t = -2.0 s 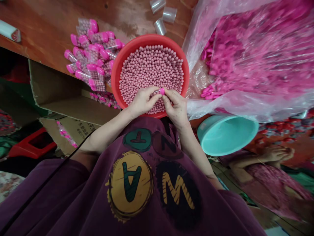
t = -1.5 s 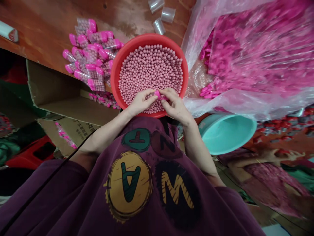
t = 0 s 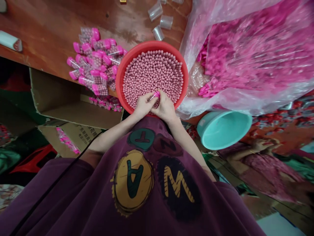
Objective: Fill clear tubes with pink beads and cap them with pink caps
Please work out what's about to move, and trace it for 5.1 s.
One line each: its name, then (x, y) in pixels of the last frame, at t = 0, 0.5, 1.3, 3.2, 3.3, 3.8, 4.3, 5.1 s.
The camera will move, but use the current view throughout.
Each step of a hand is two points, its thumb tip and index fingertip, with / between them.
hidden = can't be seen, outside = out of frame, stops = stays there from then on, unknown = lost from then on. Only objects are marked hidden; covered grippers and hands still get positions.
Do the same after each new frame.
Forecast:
bead-filled clear tube with pink cap: (155, 97) (156, 98) (159, 98) (106, 62) hidden hidden hidden hidden
clear plastic tube: (158, 33) (158, 33) (158, 33) (158, 33) (158, 33) (164, 43) (169, 52) hidden
clear plastic tube: (166, 22) (166, 22) (166, 22) (166, 22) (166, 22) (162, 12) outside hidden
clear plastic tube: (155, 11) (155, 11) (155, 11) (155, 11) (155, 11) (157, 1) outside hidden
left hand: (157, 97)/(158, 97) (160, 100)/(158, 103) (161, 100)/(164, 100) (115, 64)/(112, 56) (134, 55)/(137, 49) (160, 47)/(172, 24) (166, 5)/outside (161, 36)/(157, 54)
right hand: (150, 106)/(156, 90) (153, 105)/(157, 94) (156, 108)/(157, 89) (163, 99)/(160, 95) (174, 93)/(169, 91) (191, 57)/(184, 56) (169, 58)/(168, 55) (176, 30)/(171, 40)

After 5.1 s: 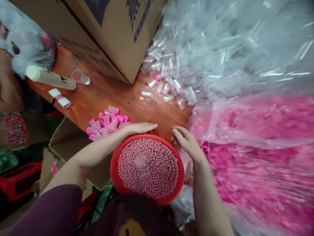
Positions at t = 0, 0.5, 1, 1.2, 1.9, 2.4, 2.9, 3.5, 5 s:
small pink cap: (157, 77) (157, 77) (157, 77) (157, 77) (157, 79) (162, 106) (159, 160) (133, 110) (140, 108)
handful of clear plastic tubes: (169, 90) (169, 92) (179, 94) (170, 127) (144, 162) stops
left hand: (159, 126)/(156, 133) (169, 99)/(160, 81) (183, 95)/(183, 90) (175, 127)/(179, 119) (157, 84)/(159, 85) (165, 102)/(163, 103) (159, 164)/(156, 158) (132, 123)/(131, 121) (136, 162)/(132, 160)
right hand: (169, 130)/(167, 131) (187, 96)/(186, 99) (188, 91)/(182, 94) (179, 131)/(176, 126) (155, 176)/(151, 171) (171, 158)/(166, 153) (155, 169)/(154, 160) (155, 182)/(152, 175) (140, 171)/(143, 160)

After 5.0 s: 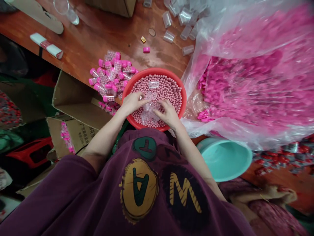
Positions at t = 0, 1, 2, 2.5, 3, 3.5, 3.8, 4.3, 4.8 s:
clear plastic tube: (149, 98) (153, 100) (165, 96) (163, 95) (161, 92) (162, 94) (164, 95) (160, 98) (160, 97)
small pink cap: hidden hidden (201, 110) (189, 103) (194, 102) (186, 97) (178, 90) (166, 95) (165, 94)
left hand: (149, 101)/(144, 100) (151, 102)/(150, 96) (164, 100)/(167, 95) (164, 98)/(167, 96) (165, 90)/(163, 90) (163, 97)/(163, 92) (167, 98)/(167, 95) (165, 99)/(163, 99) (166, 99)/(163, 97)
right hand: (153, 108)/(154, 100) (152, 103)/(152, 95) (198, 112)/(199, 110) (185, 105)/(187, 104) (194, 102)/(195, 103) (184, 97)/(184, 94) (177, 93)/(175, 85) (168, 97)/(164, 92) (167, 96)/(164, 91)

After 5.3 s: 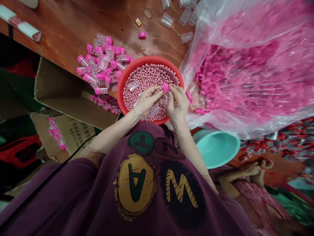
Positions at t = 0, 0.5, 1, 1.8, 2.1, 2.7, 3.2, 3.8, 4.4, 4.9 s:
clear plastic tube: (160, 92) (159, 93) (161, 95) (163, 96) (164, 95) (160, 97) (160, 98) (160, 100) (156, 98) (158, 101)
small pink cap: (165, 87) (165, 89) (166, 91) (168, 92) (171, 92) (166, 94) (165, 95) (164, 97) (160, 96) (163, 100)
left hand: (166, 89)/(163, 89) (165, 90)/(163, 90) (167, 93)/(164, 94) (170, 92)/(166, 95) (170, 92)/(166, 93) (167, 103)/(161, 100) (165, 103)/(158, 102) (163, 102)/(158, 103) (161, 102)/(158, 101) (158, 103)/(155, 104)
right hand: (169, 93)/(165, 84) (167, 94)/(163, 87) (168, 97)/(164, 88) (171, 99)/(167, 90) (175, 99)/(171, 89) (170, 101)/(166, 90) (168, 101)/(162, 93) (166, 103)/(162, 94) (161, 103)/(158, 93) (155, 105)/(160, 94)

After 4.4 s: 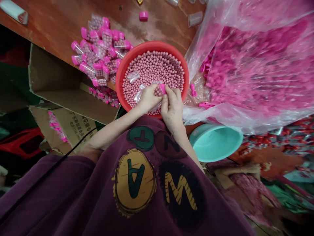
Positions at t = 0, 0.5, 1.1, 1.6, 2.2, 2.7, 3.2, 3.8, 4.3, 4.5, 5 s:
clear plastic tube: (158, 90) (160, 94) (159, 95) (156, 98) (108, 38) stops
small pink cap: (162, 88) (165, 93) (163, 92) (160, 95) (108, 32) stops
clear plastic tube: (157, 83) (157, 83) (157, 83) (157, 83) (156, 84) (160, 81) (169, 79) (172, 82) (162, 86) (160, 85) (159, 86)
pink flip-top cap: hidden hidden hidden (194, 90) (194, 90) (194, 90) (192, 88) (199, 82) (170, 70) (165, 74) (169, 75)
left hand: (163, 95)/(161, 94) (160, 97)/(157, 98) (165, 95)/(166, 98) (162, 94)/(160, 99) (123, 55)/(115, 42) (155, 88)/(159, 88) (166, 85)/(166, 88) (169, 87)/(169, 87) (163, 85)/(163, 89) (162, 84)/(162, 88) (160, 84)/(161, 89)
right hand: (164, 96)/(161, 85) (157, 99)/(163, 86) (156, 104)/(162, 86) (151, 103)/(156, 94) (154, 89)/(153, 81) (159, 95)/(155, 78) (196, 95)/(196, 90) (189, 85)/(194, 86) (172, 77)/(167, 68) (165, 82)/(163, 74) (170, 82)/(168, 77)

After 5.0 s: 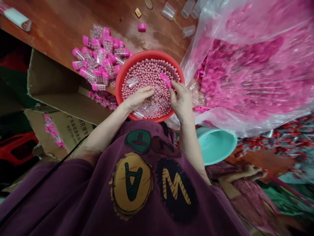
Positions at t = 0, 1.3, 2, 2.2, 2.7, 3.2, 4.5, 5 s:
clear plastic tube: (156, 90) (158, 92) (158, 92) (160, 91) (160, 95) (158, 94) (103, 60) hidden
pink flip-top cap: (166, 81) (164, 85) (163, 85) (164, 83) (164, 88) (163, 89) (109, 59) hidden
clear plastic tube: hidden hidden hidden hidden hidden hidden (145, 91) (154, 90)
left hand: (157, 88)/(159, 93) (163, 91)/(163, 93) (163, 93)/(163, 96) (166, 90)/(165, 95) (168, 95)/(165, 98) (162, 87)/(159, 95) (111, 58)/(110, 57) (150, 95)/(155, 92)
right hand: (167, 87)/(165, 82) (165, 92)/(160, 86) (163, 93)/(158, 88) (167, 91)/(162, 85) (169, 92)/(161, 92) (153, 105)/(161, 84) (141, 90)/(143, 89) (153, 85)/(155, 82)

